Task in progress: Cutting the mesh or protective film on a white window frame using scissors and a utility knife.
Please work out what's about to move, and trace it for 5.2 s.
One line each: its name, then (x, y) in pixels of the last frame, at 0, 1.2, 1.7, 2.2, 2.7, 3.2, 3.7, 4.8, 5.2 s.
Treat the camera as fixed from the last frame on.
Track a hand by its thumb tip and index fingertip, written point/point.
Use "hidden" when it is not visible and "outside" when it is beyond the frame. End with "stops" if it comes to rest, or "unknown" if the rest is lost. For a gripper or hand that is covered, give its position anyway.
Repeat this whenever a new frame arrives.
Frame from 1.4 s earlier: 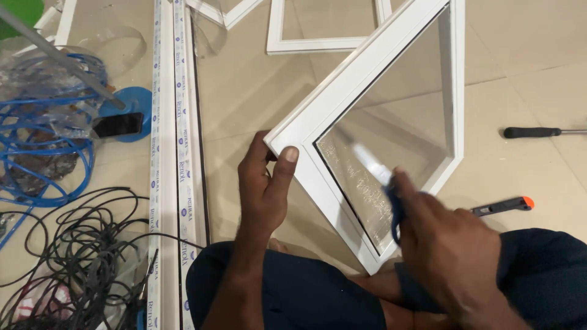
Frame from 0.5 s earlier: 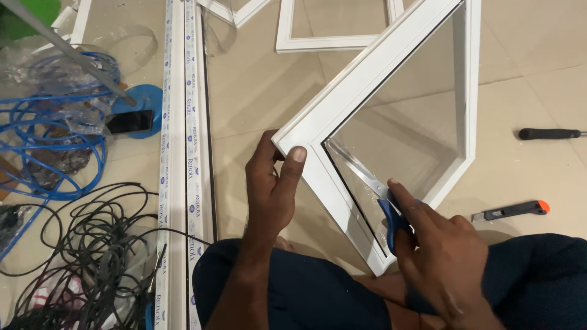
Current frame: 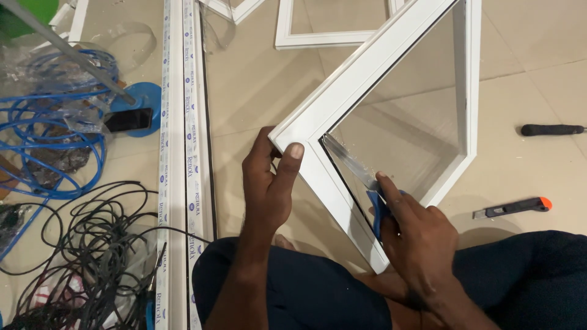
white window frame with mesh: (394, 124) (390, 120) (387, 121) (385, 121) (371, 125) (371, 122) (370, 123) (366, 122) (365, 122)
blue-handled scissors: (374, 186) (392, 175) (395, 193) (389, 187) (411, 147) (407, 134) (409, 138) (409, 135) (404, 133)
left hand: (297, 144)/(300, 134) (300, 141)/(303, 132) (298, 140)/(300, 131) (288, 139)/(292, 132) (286, 140)/(290, 135) (284, 138)/(290, 131) (284, 138)/(290, 130) (277, 137)/(284, 131) (277, 136)/(286, 131)
right hand: (380, 211)/(382, 173) (420, 215)/(410, 167) (418, 232)/(409, 183) (421, 214)/(405, 176) (459, 164)/(421, 140) (450, 143)/(408, 125) (454, 147)/(407, 124) (450, 140)/(422, 116) (454, 139)/(409, 126)

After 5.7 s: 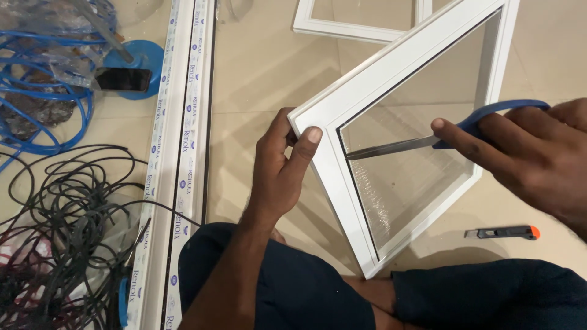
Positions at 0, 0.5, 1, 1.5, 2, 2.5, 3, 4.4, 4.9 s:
white window frame with mesh: (413, 130) (407, 127) (412, 138) (404, 132) (404, 125) (403, 123) (403, 126) (400, 127) (382, 109)
blue-handled scissors: (433, 141) (423, 137) (429, 141) (437, 184) (417, 138) (415, 129) (415, 141) (411, 140) hidden
left hand: (316, 127)/(320, 124) (312, 128)/(314, 122) (316, 131)/(320, 126) (303, 120)/(307, 122) (305, 119)/(310, 118) (305, 117)/(310, 116) (304, 120)/(307, 119) (300, 121)/(306, 120) unknown
right hand: (483, 153)/(440, 129) (466, 142)/(435, 120) (472, 141)/(432, 123) (460, 209)/(456, 175) (454, 144)/(433, 118) (457, 127)/(430, 106) (439, 148)/(430, 129) (436, 151)/(422, 125) unknown

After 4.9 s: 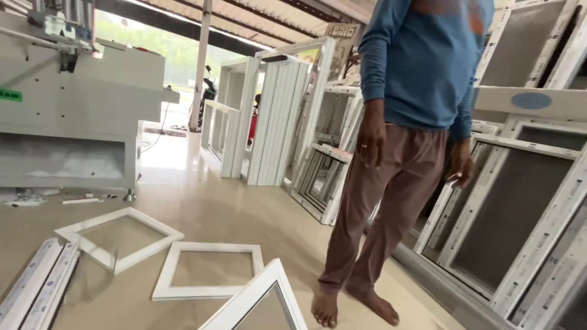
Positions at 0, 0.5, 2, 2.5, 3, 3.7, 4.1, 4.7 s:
white window frame with mesh: outside (236, 325) outside outside outside outside stops
blue-handled scissors: hidden hidden (254, 325) (251, 318) outside outside outside outside

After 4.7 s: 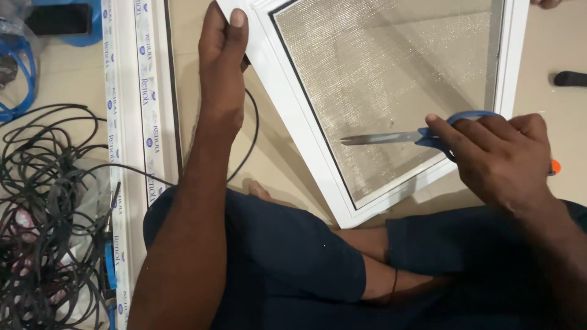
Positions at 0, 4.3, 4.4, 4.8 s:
white window frame with mesh: (390, 78) hidden hidden (361, 56)
blue-handled scissors: (415, 137) (419, 200) (453, 190) (566, 174)
right hand: (445, 140)/(435, 118) (447, 217)/(436, 196) (471, 216)/(473, 191) (527, 196)/(535, 178)

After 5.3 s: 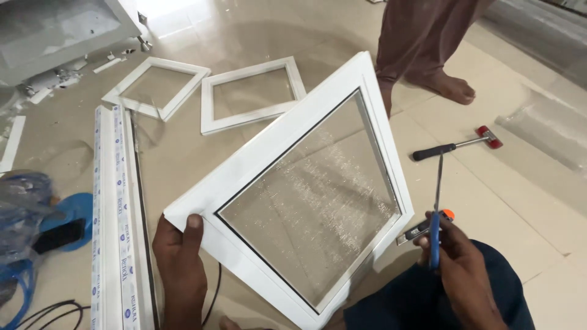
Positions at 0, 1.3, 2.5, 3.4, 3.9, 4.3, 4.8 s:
white window frame with mesh: (303, 192) hidden (311, 221) (346, 214) (366, 182) (365, 171) (359, 175)
blue-handled scissors: (436, 215) (447, 184) (440, 187) (427, 186) (416, 179) (415, 175) (433, 178)
right hand: (425, 240)/(429, 219) (445, 213)/(457, 185) (436, 219)/(446, 188) (433, 217)/(441, 185) (427, 212)/(430, 173) (427, 206)/(430, 172) (428, 202)/(432, 176)

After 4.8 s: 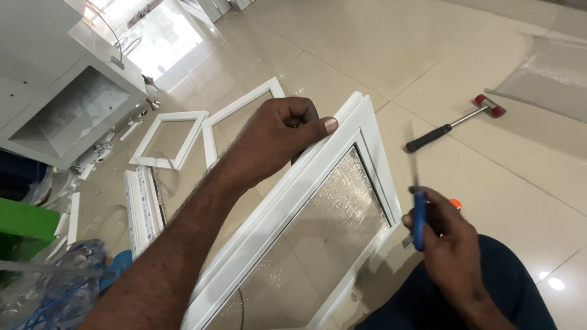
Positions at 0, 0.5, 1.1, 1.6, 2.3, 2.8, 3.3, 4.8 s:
blue-handled scissors: (417, 192) (391, 194) (393, 195) (394, 203) (387, 188) (391, 178) stops
left hand: (335, 121)/(309, 144) (334, 123)/(312, 144) (333, 127)/(313, 145) (331, 126)/(310, 144) (329, 126)/(316, 142) (328, 128)/(314, 144) (327, 128)/(311, 145) (323, 127)/(307, 143)
right hand: (417, 221)/(417, 189) (410, 227)/(404, 189) (413, 224)/(405, 189) (394, 214)/(398, 188) (398, 220)/(399, 183) (401, 195)/(401, 162) (402, 200)/(394, 164) (403, 198)/(399, 164)

